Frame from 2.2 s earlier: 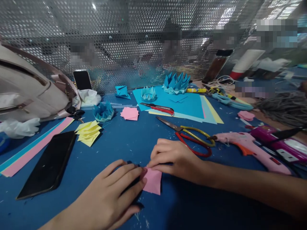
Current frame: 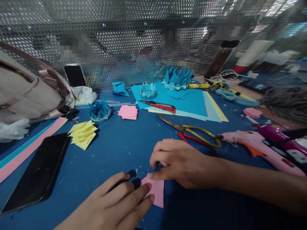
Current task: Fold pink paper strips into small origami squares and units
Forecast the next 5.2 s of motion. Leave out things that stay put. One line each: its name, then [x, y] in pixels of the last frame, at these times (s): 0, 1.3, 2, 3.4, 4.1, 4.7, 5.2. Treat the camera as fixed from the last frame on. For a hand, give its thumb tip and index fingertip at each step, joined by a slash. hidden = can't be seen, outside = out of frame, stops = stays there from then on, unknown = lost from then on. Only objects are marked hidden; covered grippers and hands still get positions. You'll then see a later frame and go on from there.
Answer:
small folded pink paper: [154, 189] [155, 194] [159, 196] [158, 197] [157, 197] [157, 196] [158, 194]
left hand: [141, 220]/[154, 198] outside/[156, 206] outside/[157, 206] outside/[152, 196] outside/[155, 193] outside/[156, 193] outside/[159, 196]
right hand: [162, 167]/[153, 179] [163, 197]/[154, 176] [153, 180]/[147, 174] [166, 193]/[159, 191] [160, 197]/[155, 187] [166, 194]/[174, 187] [166, 195]/[165, 183]

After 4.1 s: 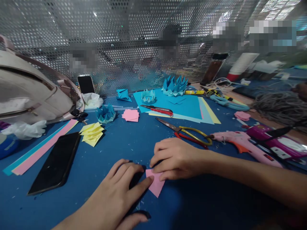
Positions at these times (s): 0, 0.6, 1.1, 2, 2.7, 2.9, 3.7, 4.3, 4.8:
small folded pink paper: [155, 181] [155, 181] [156, 179] [155, 178] stops
left hand: [149, 218]/[154, 179] [148, 214]/[155, 179] [148, 219]/[157, 181] [149, 222]/[156, 186] [148, 219]/[155, 187] [148, 219]/[156, 186] [150, 228]/[157, 187] [149, 224]/[157, 188] [148, 220]/[153, 190]
right hand: [158, 180]/[154, 175] [162, 179]/[170, 176] [163, 180]/[162, 172] [158, 177]/[161, 180] [160, 177]/[163, 178] [159, 176]/[163, 178] [167, 195]/[164, 192] [170, 181]/[188, 182] [161, 180]/[157, 164]

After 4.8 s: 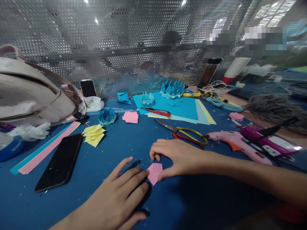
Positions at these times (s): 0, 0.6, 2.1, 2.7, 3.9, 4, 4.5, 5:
left hand: [147, 212]/[151, 185] [147, 218]/[156, 188] [152, 225]/[161, 186] [152, 226]/[161, 187] [149, 221]/[159, 188] [149, 221]/[159, 188] [152, 223]/[159, 188] [151, 224]/[157, 188]
right hand: [158, 176]/[155, 162] [157, 167]/[153, 160] [154, 163]/[150, 162] [154, 166]/[151, 168] [154, 170]/[152, 173] [155, 171]/[153, 175] [159, 173]/[153, 174] [162, 169]/[153, 172]

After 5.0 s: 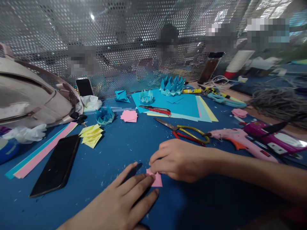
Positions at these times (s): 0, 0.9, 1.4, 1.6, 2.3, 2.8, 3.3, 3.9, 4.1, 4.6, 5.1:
small folded pink paper: [154, 178] [155, 178] [156, 179] [155, 184] [152, 174] [152, 172] [150, 163] [149, 170] [146, 166] [151, 164] [154, 172]
left hand: outside/[158, 191] outside/[160, 192] [157, 177]/[154, 170] [153, 178]/[150, 177] [153, 165]/[149, 175] [153, 162]/[150, 171] [150, 163]/[148, 155] [150, 157]/[149, 160] [152, 158]/[148, 154] [150, 160]/[144, 144] [159, 180]/[152, 147]
right hand: [162, 171]/[153, 174] [164, 168]/[164, 174] [154, 153]/[156, 157] [153, 162]/[160, 164] [153, 172]/[160, 174] [152, 167]/[162, 173] [152, 159]/[160, 169] [154, 172]/[149, 165] [154, 168]/[149, 167] [156, 165]/[157, 168] [154, 160]/[149, 158]

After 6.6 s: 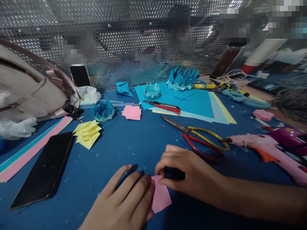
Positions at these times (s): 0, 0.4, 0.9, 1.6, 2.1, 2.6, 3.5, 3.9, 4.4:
left hand: [156, 206]/[157, 187] [155, 201]/[157, 184] [155, 200]/[155, 177] [154, 200]/[157, 180] [153, 198]/[156, 179] [152, 202]/[156, 181] [150, 200]/[156, 182] [147, 202]/[158, 186] [146, 201]/[157, 187]
right hand: [159, 177]/[158, 176] [158, 178]/[159, 179] [161, 181]/[160, 182] [162, 183]/[160, 181] [164, 185]/[163, 184] [162, 186]/[168, 185] [167, 188]/[172, 186] [166, 187]/[169, 183] [166, 182]/[166, 182]

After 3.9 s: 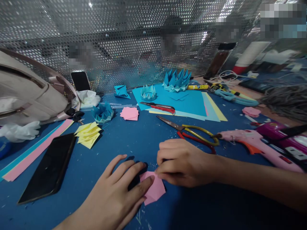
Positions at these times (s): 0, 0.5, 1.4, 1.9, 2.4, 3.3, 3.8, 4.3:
small folded pink paper: [153, 187] [153, 187] [153, 187] [154, 187] [154, 189] [155, 195] stops
left hand: [143, 191]/[153, 178] [143, 191]/[153, 178] [143, 190]/[152, 175] [141, 189]/[155, 173] [138, 192]/[155, 181] [141, 198]/[153, 185] [142, 200]/[152, 188] [143, 204]/[160, 189]
right hand: [160, 177]/[163, 175] [160, 173]/[161, 174] [158, 178]/[169, 182] [165, 180]/[171, 179] [155, 178]/[159, 173] [157, 189]/[163, 183] [165, 199]/[163, 186] [162, 192]/[164, 186]

